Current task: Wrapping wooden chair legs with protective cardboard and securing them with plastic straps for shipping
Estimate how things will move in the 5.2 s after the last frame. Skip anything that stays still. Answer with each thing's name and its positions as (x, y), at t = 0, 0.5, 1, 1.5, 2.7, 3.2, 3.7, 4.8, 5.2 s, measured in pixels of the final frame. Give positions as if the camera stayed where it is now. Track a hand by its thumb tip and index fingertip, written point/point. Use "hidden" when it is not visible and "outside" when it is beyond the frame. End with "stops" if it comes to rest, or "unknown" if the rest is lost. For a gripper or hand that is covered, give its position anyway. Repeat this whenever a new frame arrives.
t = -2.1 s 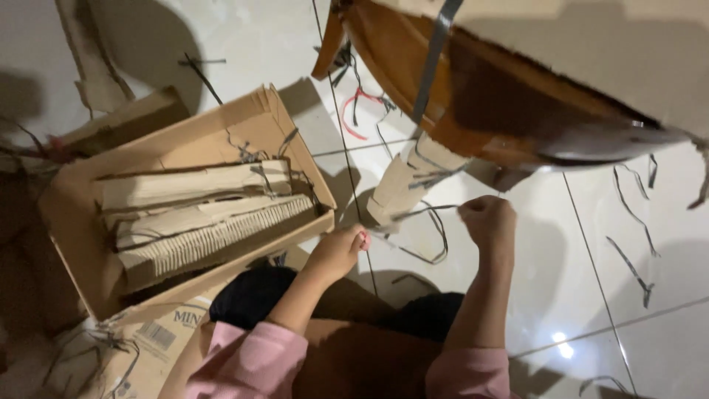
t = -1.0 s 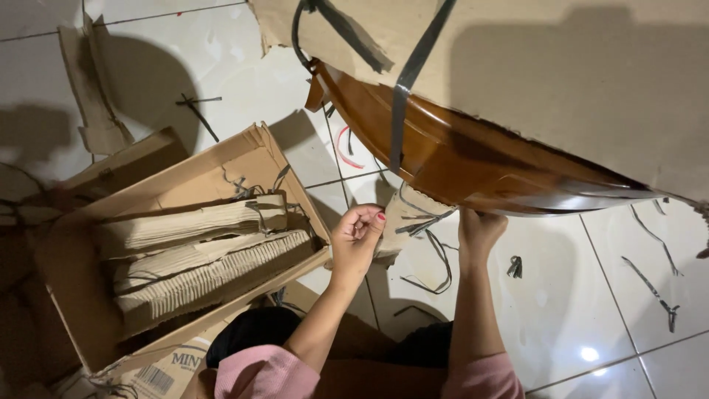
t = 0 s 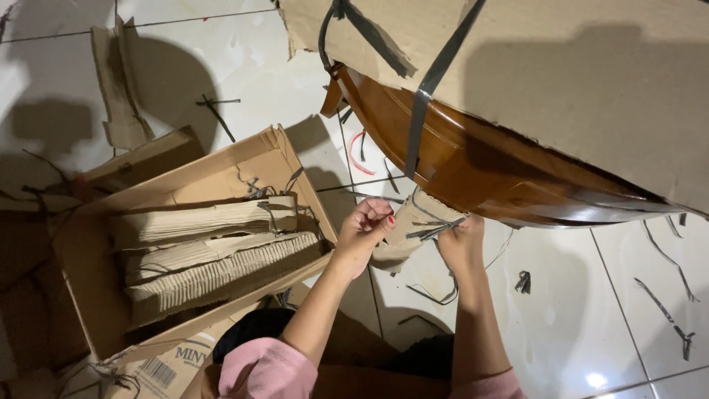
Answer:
short black plastic strap: (385, 201) (370, 224) (390, 212) (410, 247) (429, 246) (411, 242) (412, 237) (418, 245) (415, 243)
left hand: (394, 217)/(387, 203) (397, 219)/(392, 211) (369, 237)/(378, 224) (396, 259)/(402, 259) (413, 260)/(429, 251) (408, 244)/(406, 249) (409, 236)/(408, 221) (402, 252)/(407, 255) (406, 252)/(408, 256)
right hand: (448, 220)/(437, 210) (448, 223)/(442, 206) (460, 249)/(457, 241) (425, 265)/(418, 251) (428, 286)/(422, 275) (420, 248)/(421, 251) (425, 243)/(409, 247) (432, 244)/(436, 247) (445, 235)/(450, 234)

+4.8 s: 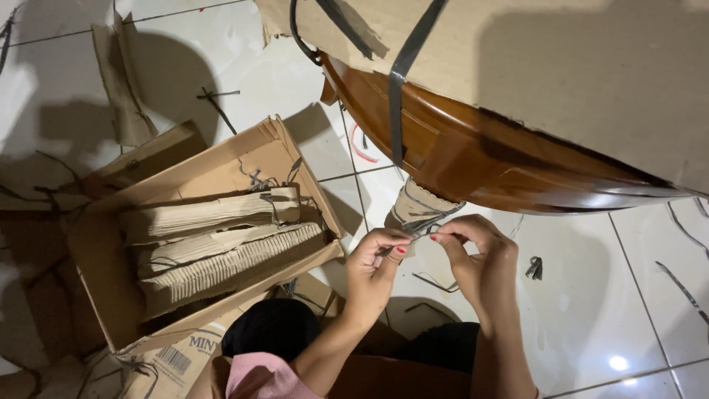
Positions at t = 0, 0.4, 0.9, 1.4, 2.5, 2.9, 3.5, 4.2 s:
left hand: (405, 241)/(410, 243) (408, 240)/(412, 244) (427, 231)/(413, 229) (421, 235)/(409, 244) (416, 233)/(418, 233) (427, 254)/(424, 239) (426, 240)/(405, 217) (428, 236)/(413, 220)
right hand: (436, 232)/(439, 234) (452, 221)/(457, 219) (447, 238)/(453, 237) (447, 240)/(447, 228) (439, 238)/(432, 237) (441, 239)/(433, 236) (434, 233)/(430, 238) (435, 238)/(433, 234)

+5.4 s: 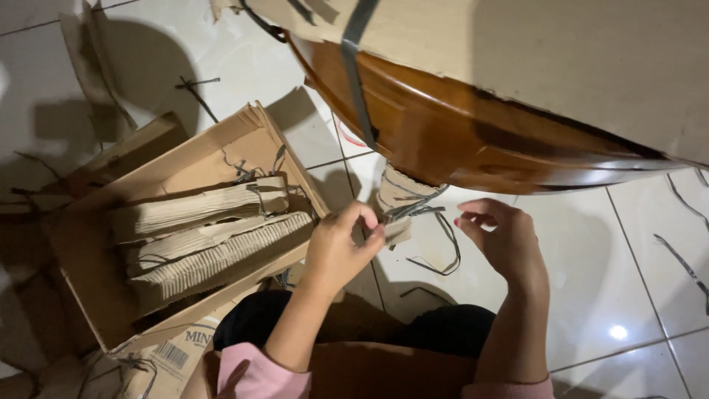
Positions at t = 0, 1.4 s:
left hand: (384, 229)/(374, 224) (401, 261)/(404, 255)
right hand: (462, 224)/(462, 212) (406, 259)/(394, 249)

